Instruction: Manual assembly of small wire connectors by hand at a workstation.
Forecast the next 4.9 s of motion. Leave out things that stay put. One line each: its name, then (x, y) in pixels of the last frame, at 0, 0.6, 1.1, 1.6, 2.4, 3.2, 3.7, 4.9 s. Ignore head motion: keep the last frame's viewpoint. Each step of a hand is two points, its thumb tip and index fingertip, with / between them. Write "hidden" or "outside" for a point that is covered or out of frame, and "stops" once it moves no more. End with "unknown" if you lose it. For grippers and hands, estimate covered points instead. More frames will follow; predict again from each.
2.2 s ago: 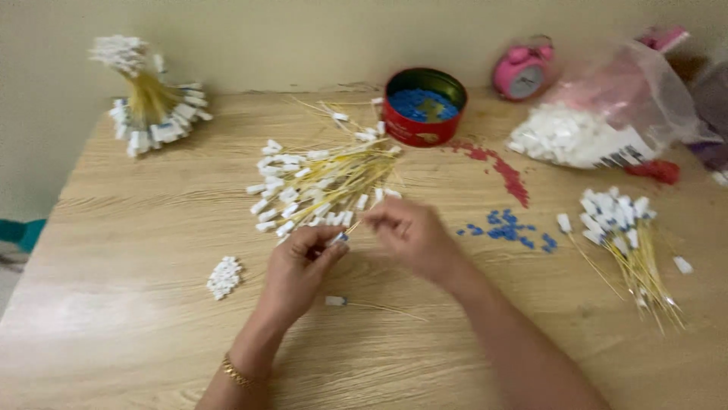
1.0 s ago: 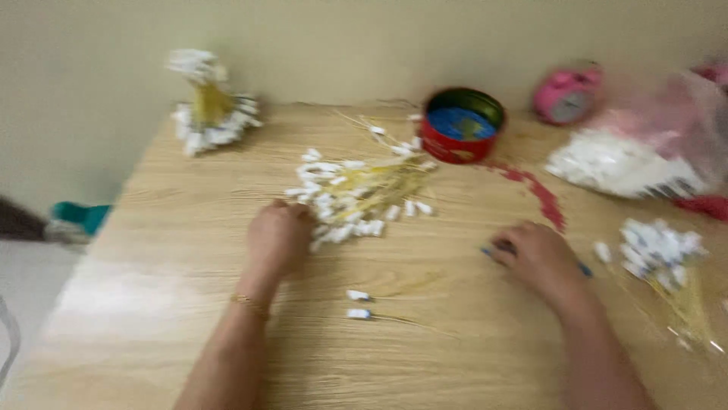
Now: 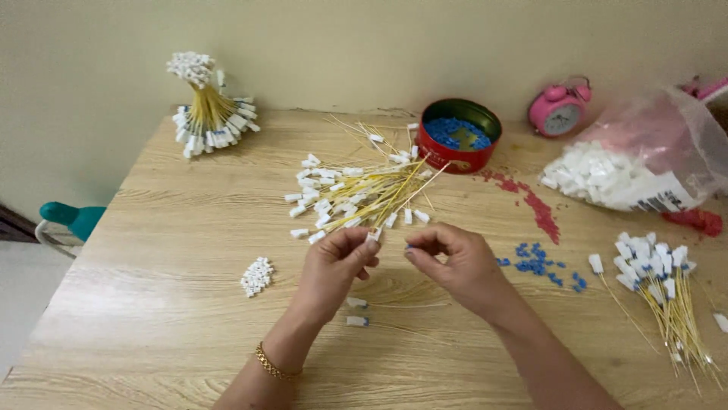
yellow wire with white connector: (374, 235) (379, 249) (376, 248) (373, 244) (380, 252) (367, 290) stops
yellow wire with white connector: hidden hidden hidden hidden hidden hidden (308, 209) (369, 237)
small blue plastic clip: (408, 247) (386, 242) (380, 246) (371, 240) (379, 253) (376, 287) stops
small blue plastic clip: hidden hidden hidden hidden hidden hidden (509, 258) (386, 238)
left hand: (372, 242)/(377, 239) (385, 258)/(387, 243) (380, 256)/(383, 243) (377, 252)/(380, 239) (379, 263)/(379, 250) (316, 237)/(313, 228) (311, 218)/(304, 211) (366, 246)/(370, 239)
right hand: (410, 256)/(412, 248) (391, 244)/(384, 237) (387, 255)/(375, 239) (389, 252)/(380, 234) (420, 243)/(411, 233) (512, 254)/(519, 249) (516, 256)/(519, 246) (394, 240)/(382, 233)

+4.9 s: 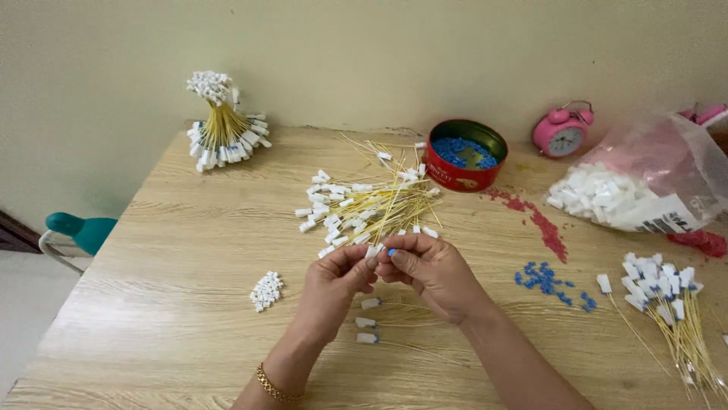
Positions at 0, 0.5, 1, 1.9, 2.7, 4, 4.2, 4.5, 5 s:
yellow wire with white connector: (374, 251) (373, 256) (378, 259) (376, 258) (384, 295) (375, 302) stops
yellow wire with white connector: hidden hidden hidden hidden hidden (326, 259) (321, 250) (336, 226) (387, 251)
small blue plastic clip: (391, 252) (396, 253) (386, 256) (379, 256) (383, 293) (380, 299) (380, 299) (380, 299) hidden
small blue plastic clip: hidden hidden hidden hidden hidden hidden hidden (445, 243) (395, 247)
left hand: (371, 259)/(375, 252) (374, 265)/(376, 257) (381, 269)/(382, 259) (376, 269)/(379, 258) (378, 291)/(365, 293) (326, 264)/(323, 254) (320, 257)/(317, 247) (336, 234)/(339, 230) (387, 260)/(387, 251)
right hand: (399, 254)/(387, 246) (402, 255)/(393, 247) (393, 261)/(387, 252) (385, 271)/(375, 255) (520, 278)/(533, 281) (504, 270)/(505, 265) (495, 255)/(496, 249) (450, 250)/(443, 242) (400, 247)/(395, 243)

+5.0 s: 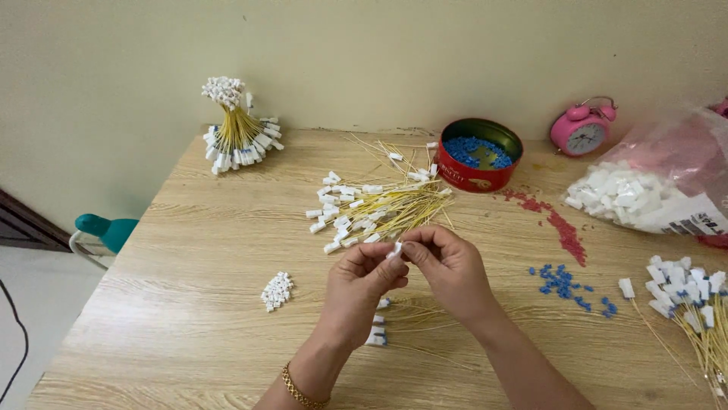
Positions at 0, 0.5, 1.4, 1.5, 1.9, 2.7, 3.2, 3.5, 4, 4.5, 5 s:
yellow wire with white connector: (395, 251) (392, 261) (386, 254) (385, 254) (383, 251) (367, 310) stops
yellow wire with white connector: hidden hidden hidden hidden hidden hidden hidden (348, 240) (397, 261) (396, 262) (381, 255)
small blue plastic clip: hidden hidden hidden hidden hidden hidden (456, 242) (427, 247) (407, 255) (401, 254) (399, 277)
left hand: (395, 260)/(395, 251) (399, 269)/(399, 248) (390, 261)/(390, 245) (390, 262)/(389, 243) (383, 260)/(384, 245) (339, 257)/(333, 241) (338, 251)/(335, 244) (349, 247)/(343, 244) (403, 271)/(404, 254) (402, 269)/(402, 255) (382, 259)/(385, 247)
right hand: (407, 247)/(403, 243) (398, 255)/(396, 252) (400, 263)/(387, 245) (401, 262)/(387, 244) (411, 253)/(396, 241) (524, 261)/(534, 261) (467, 242)/(458, 239) (436, 247)/(427, 242) (417, 256)/(410, 250) (408, 260)/(398, 251) (397, 271)/(382, 248)

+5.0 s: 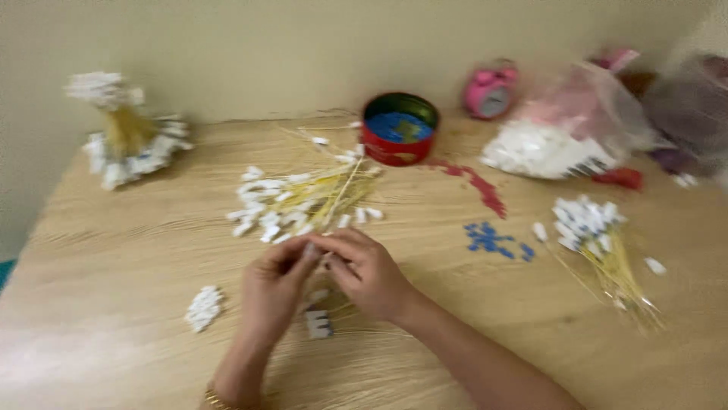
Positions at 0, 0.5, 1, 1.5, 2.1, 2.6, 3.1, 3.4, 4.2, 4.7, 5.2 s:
yellow wire with white connector: (311, 248) (329, 291) (315, 308) (315, 308) (315, 308) hidden hidden hidden hidden hidden hidden
yellow wire with white connector: hidden hidden (299, 251) (306, 232) (290, 239) (319, 215) (324, 225) (314, 223) (316, 298) stops
small blue plastic clip: (333, 267) (335, 289) hidden hidden hidden hidden hidden hidden hidden hidden hidden
left hand: (313, 252)/(315, 239) (331, 295)/(324, 290) (300, 264)/(287, 252) (302, 241)/(294, 232) (295, 245)/(292, 236) (316, 227)/(317, 206) (327, 231)/(327, 214) (315, 229)/(316, 213) (313, 277)/(309, 271) (316, 258)/(310, 250) (325, 256)/(317, 252)
right hand: (328, 261)/(309, 240) (476, 221)/(480, 220) (460, 213)/(467, 210) (342, 227)/(337, 218) (337, 228)/(330, 223) (336, 215)/(329, 208) (334, 222)/(322, 211) (327, 230)/(310, 216) (479, 225)/(481, 219) (451, 209)/(455, 204) (353, 211)/(351, 202)

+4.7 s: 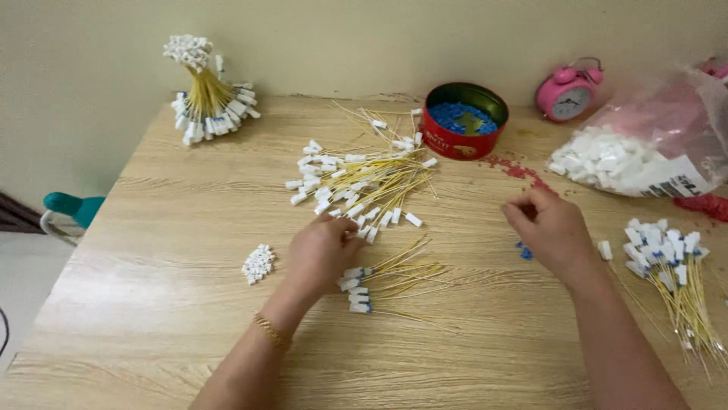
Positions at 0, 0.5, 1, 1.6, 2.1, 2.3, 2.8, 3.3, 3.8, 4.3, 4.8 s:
yellow wire with white connector: hidden hidden (359, 198) (357, 208) (375, 216) (371, 213) (371, 216) (358, 237) (346, 305) (346, 305) hidden
yellow wire with white connector: hidden hidden hidden hidden hidden hidden hidden hidden hidden (331, 221) (378, 228)
left hand: (361, 238)/(356, 230) (369, 238)/(362, 233) (363, 203)/(358, 203) (361, 214)/(359, 201) (378, 222)/(383, 210) (375, 221)/(380, 209) (373, 220)/(378, 212) (362, 245)/(363, 231) (339, 249)/(330, 233) (335, 230)/(322, 226) (376, 235)/(382, 227)
right hand: (505, 210)/(510, 205) (405, 197)/(404, 188) (406, 198)/(400, 189) (388, 208)/(382, 202) (381, 211)/(378, 206) (381, 215)/(371, 204) (380, 223)/(366, 208) (470, 193)/(466, 179) (518, 242)/(520, 240) (503, 227)/(507, 225) (389, 226)/(385, 219)

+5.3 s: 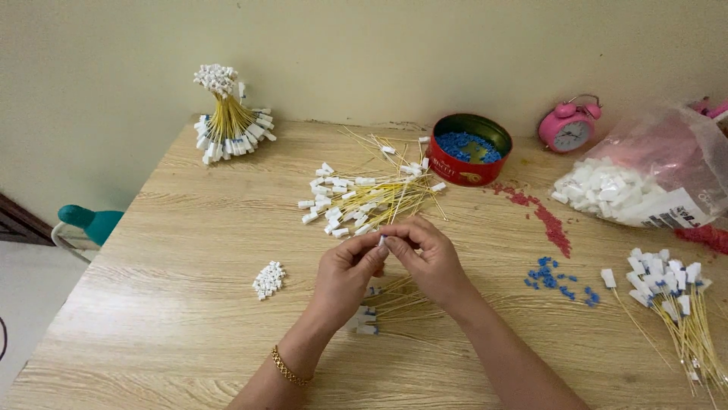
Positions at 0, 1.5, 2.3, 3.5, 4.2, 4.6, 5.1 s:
yellow wire with white connector: (381, 241) (358, 316) (358, 316) hidden hidden hidden hidden
yellow wire with white connector: hidden (376, 258) (357, 216) (366, 237) (334, 293) (334, 293) hidden
yellow wire with white connector: hidden hidden hidden hidden (385, 216) (390, 212) (370, 231)
small blue plastic clip: hidden hidden (399, 219) (373, 234) hidden hidden hidden
left hand: (383, 249)/(388, 238) (387, 268)/(368, 259) (363, 224)/(362, 204) (369, 242)/(374, 231) (377, 215)/(384, 207) (383, 213)/(385, 205) (367, 234)/(379, 236)
right hand: (387, 242)/(381, 235) (518, 275)/(527, 272) (405, 222)/(398, 212) (392, 240)/(376, 223) (536, 260)/(534, 255) (524, 271)/(530, 270) (497, 255)/(496, 247)

